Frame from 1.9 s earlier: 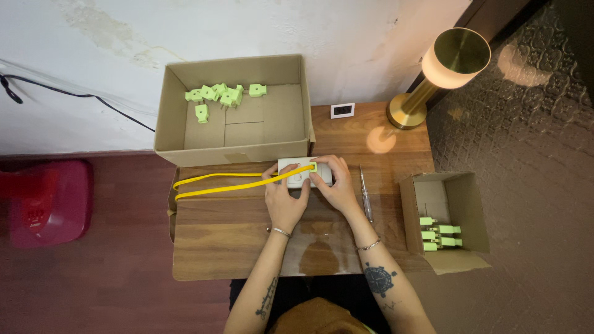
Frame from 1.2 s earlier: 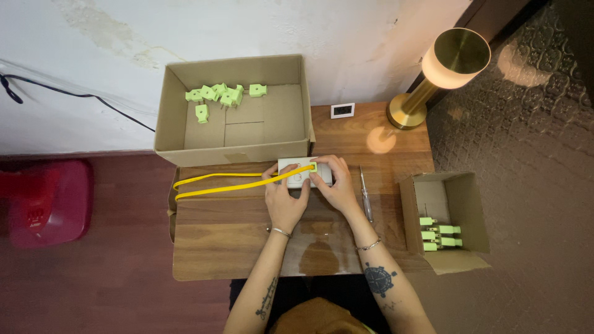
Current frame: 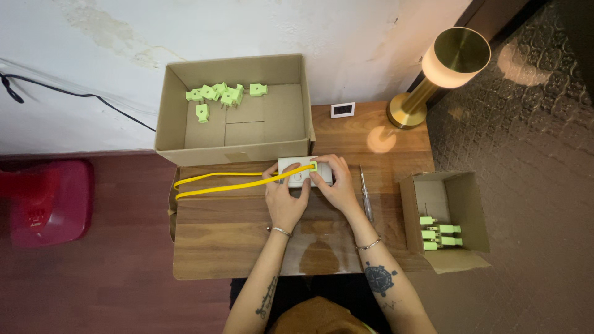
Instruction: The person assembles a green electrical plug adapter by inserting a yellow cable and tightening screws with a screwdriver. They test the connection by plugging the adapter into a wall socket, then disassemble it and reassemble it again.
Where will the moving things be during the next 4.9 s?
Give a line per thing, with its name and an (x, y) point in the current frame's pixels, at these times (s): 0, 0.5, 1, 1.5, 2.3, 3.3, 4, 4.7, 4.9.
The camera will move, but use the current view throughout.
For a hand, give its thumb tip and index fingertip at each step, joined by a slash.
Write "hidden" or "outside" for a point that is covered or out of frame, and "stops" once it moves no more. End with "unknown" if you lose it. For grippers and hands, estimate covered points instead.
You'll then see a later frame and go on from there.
left hand: (310, 179)/(298, 165) (310, 179)/(299, 166) (309, 181)/(302, 167) (309, 179)/(290, 159) (299, 173)/(282, 159) (302, 175)/(287, 160) (311, 181)/(294, 161) stops

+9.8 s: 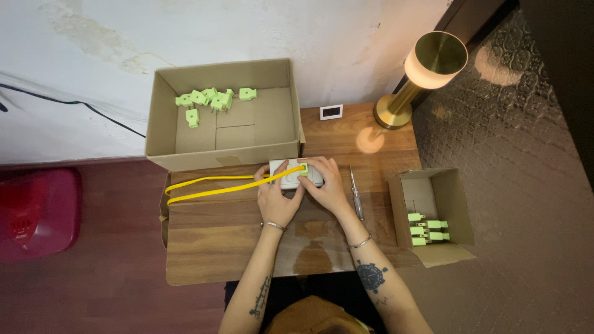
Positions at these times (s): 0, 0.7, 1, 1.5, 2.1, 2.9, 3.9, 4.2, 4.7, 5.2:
green plug with yellow cable: (303, 169) (303, 169) (303, 169) (304, 169) (303, 170) (305, 169) (305, 169) (306, 170) (310, 172) (322, 196)
left hand: (303, 185)/(287, 162) (303, 185)/(287, 161) (302, 185)/(287, 162) (303, 185)/(287, 161) (304, 185)/(287, 161) (305, 185)/(288, 161) (306, 184)/(289, 161) (306, 185)/(288, 162) (307, 188)/(284, 163) (309, 232)/(304, 227)
right hand: (298, 178)/(299, 163) (298, 177)/(298, 163) (298, 176)/(299, 163) (298, 176)/(300, 163) (299, 177)/(301, 164) (299, 175)/(300, 163) (300, 175)/(300, 163) (305, 176)/(303, 162) (308, 177)/(306, 164) (318, 203)/(322, 191)

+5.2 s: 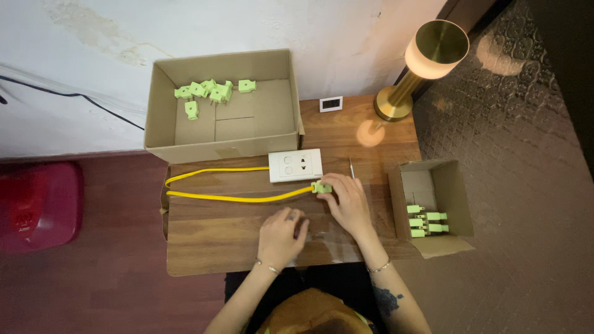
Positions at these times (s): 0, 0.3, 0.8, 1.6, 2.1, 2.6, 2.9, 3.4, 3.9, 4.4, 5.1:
clear-handled screwdriver: (353, 173) (353, 173) (353, 173) (361, 187) (357, 185) (345, 177) (339, 176) (338, 175) (333, 177) (338, 180) (341, 176)
left hand: (308, 224)/(303, 219) (315, 215)/(318, 210) (326, 205)/(323, 192) stops
right hand: (317, 195)/(321, 183) (320, 203)/(322, 191) (334, 203)/(330, 195) (354, 195)/(363, 198) (352, 191)/(362, 188) (338, 183)/(348, 181) (334, 182)/(343, 178) (330, 181)/(339, 177) (323, 187)/(331, 183) (325, 194)/(329, 191) (332, 187)/(335, 181)

